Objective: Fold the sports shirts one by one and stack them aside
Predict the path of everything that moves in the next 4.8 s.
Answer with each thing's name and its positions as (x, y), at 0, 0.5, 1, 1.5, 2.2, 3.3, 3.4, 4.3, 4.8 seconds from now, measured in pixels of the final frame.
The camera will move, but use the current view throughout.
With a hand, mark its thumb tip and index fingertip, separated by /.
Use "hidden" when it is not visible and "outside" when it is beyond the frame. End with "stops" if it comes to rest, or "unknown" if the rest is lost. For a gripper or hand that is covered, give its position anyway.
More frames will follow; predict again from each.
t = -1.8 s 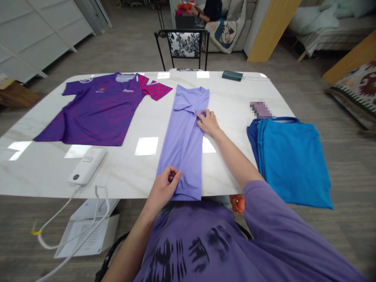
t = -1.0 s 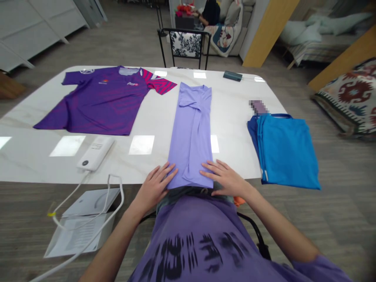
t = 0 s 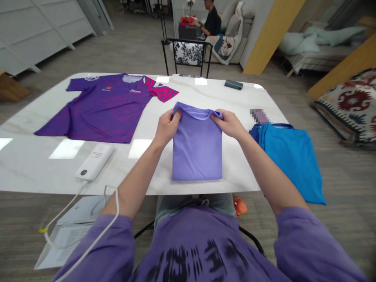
lavender sports shirt: (197, 143) (197, 142) (196, 143) (198, 145) (197, 146) (328, 161) (301, 165) (280, 144) (280, 144)
purple and pink jersey: (103, 108) (103, 108) (103, 108) (103, 108) (103, 108) (103, 108) (103, 108) (109, 107) (110, 111)
left hand: (180, 112)/(181, 120) (188, 135)/(182, 130) (180, 155)/(176, 159) (192, 141)/(191, 132) (187, 124)/(181, 123) (307, 121)/(293, 106) (286, 140)/(276, 122) (143, 139)/(132, 135) (149, 143)/(143, 136)
right hand: (210, 116)/(211, 119) (207, 129)/(213, 121) (215, 158)/(218, 159) (207, 141)/(207, 131) (208, 128)/(212, 127) (353, 129)/(375, 114) (323, 137)/(341, 125) (263, 146)/(264, 131) (160, 104)/(164, 99)

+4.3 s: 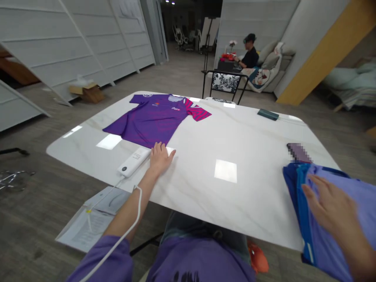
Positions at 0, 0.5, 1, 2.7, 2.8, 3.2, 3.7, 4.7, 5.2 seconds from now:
purple and pink jersey: (154, 119) (151, 120) (180, 134) (201, 168) (201, 168) (205, 166) (201, 157) (212, 149) (209, 159)
left hand: (173, 151)/(166, 145) (178, 156)/(174, 148) (218, 181)/(217, 165) (174, 121)/(169, 120) unknown
right hand: (305, 191)/(306, 173) (195, 123)/(198, 119) (227, 123)/(231, 128) (249, 126)/(253, 127) (249, 126)/(253, 127) (253, 124)/(256, 124) (242, 175)/(244, 163) (244, 209)/(248, 186) (248, 206)/(249, 192)

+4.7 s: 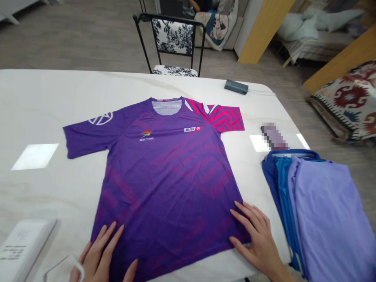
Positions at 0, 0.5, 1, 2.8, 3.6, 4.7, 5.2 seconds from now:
purple and pink jersey: (170, 180) (169, 201) (170, 225) (193, 232) (196, 199) (188, 188) (188, 198)
left hand: (134, 268)/(121, 227) (139, 271)/(125, 241) outside outside (184, 273)/(178, 240) outside/(256, 261) outside
right hand: (232, 237)/(232, 212) (237, 244)/(234, 222) (242, 269)/(244, 240) unknown

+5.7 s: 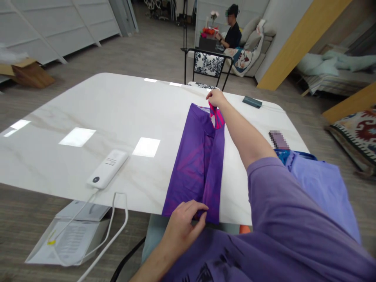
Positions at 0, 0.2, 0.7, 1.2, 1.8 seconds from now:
left hand: (203, 214)/(209, 212) (201, 224)/(205, 215) (201, 212)/(206, 195) (202, 212)/(208, 194) (186, 218)/(189, 197)

